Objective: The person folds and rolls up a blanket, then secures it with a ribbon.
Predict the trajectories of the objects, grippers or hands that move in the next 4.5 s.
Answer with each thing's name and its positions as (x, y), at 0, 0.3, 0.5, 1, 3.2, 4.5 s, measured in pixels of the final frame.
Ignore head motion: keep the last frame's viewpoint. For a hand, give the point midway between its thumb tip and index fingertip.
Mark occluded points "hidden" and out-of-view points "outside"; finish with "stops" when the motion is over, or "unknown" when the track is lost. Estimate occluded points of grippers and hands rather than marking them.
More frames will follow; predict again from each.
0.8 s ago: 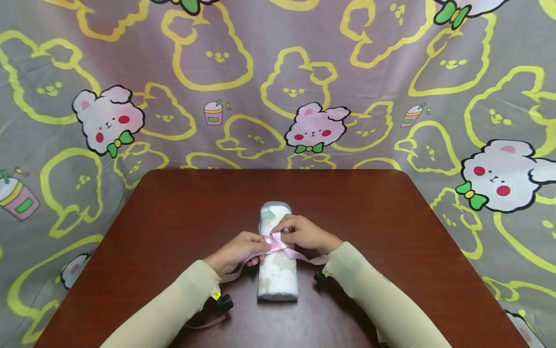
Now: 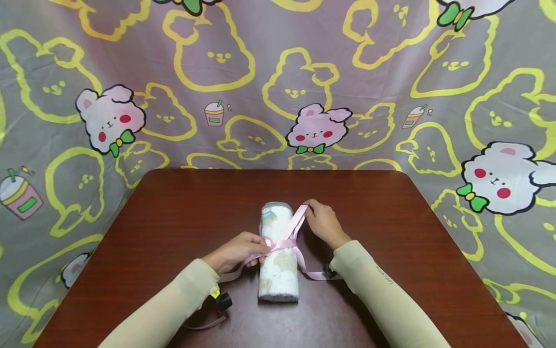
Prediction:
left hand: (269, 255) (270, 252) (270, 252) (269, 256) (171, 226) (257, 237)
right hand: (301, 209) (292, 218) (292, 219) (323, 187) (402, 220) (291, 229)

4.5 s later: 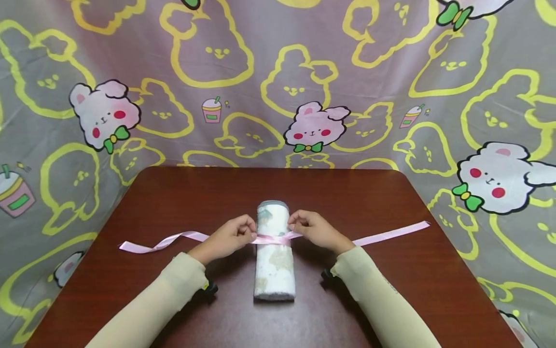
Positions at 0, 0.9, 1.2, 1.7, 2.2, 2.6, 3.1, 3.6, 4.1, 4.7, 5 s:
left hand: (255, 236) (245, 244) (243, 249) (240, 245) (237, 251) (240, 242) (248, 242) (246, 257) (252, 241) (264, 231) (267, 231)
right hand: (289, 228) (304, 227) (309, 227) (308, 226) (306, 226) (311, 213) (303, 217) stops

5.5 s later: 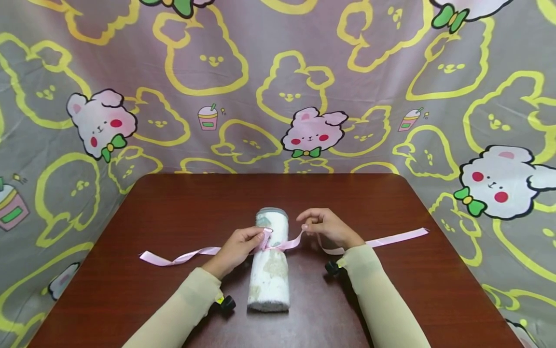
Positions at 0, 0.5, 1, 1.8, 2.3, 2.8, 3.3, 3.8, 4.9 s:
left hand: (266, 234) (269, 238) (269, 242) (268, 244) stops
right hand: (300, 225) (300, 225) (302, 225) (302, 226) (316, 224) (326, 216) (330, 173) (315, 129) (239, 146)

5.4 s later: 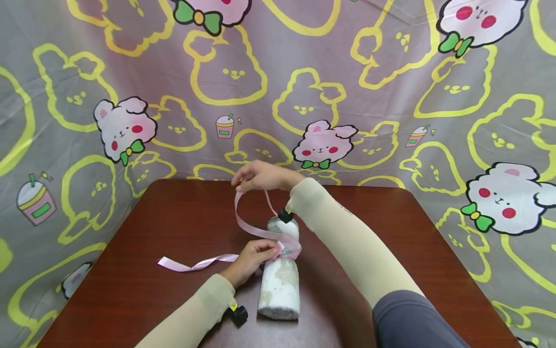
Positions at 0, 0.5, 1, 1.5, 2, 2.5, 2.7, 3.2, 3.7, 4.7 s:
left hand: (279, 252) (279, 252) (280, 250) (279, 247) (281, 248) (278, 249) (278, 252) (279, 251) (259, 243) (263, 228)
right hand: (234, 188) (231, 199) (273, 207) (285, 234) (280, 244) (287, 243) (287, 243) (284, 245) (285, 245) (284, 249)

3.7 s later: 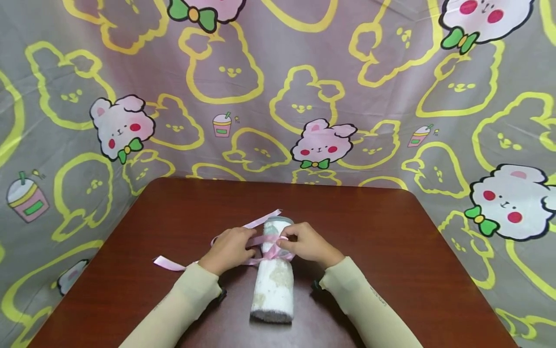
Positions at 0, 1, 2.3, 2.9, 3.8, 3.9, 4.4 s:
pink satin ribbon: (273, 250) (272, 253) (275, 248) (275, 249) (276, 240) (275, 238) (273, 253)
left hand: (255, 243) (258, 228) (155, 248) (204, 242) (305, 267) (297, 263) (283, 295)

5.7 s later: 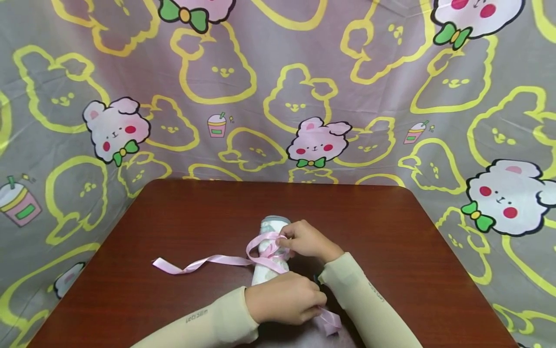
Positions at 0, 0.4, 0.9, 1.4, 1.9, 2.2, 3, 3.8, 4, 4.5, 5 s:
left hand: (314, 312) (313, 296) (271, 243) (272, 249) (267, 251) (268, 249) stops
right hand: (280, 246) (280, 246) (279, 247) (275, 245) (273, 265) (270, 277) (293, 273) (331, 263) (342, 261) (349, 266) (290, 261)

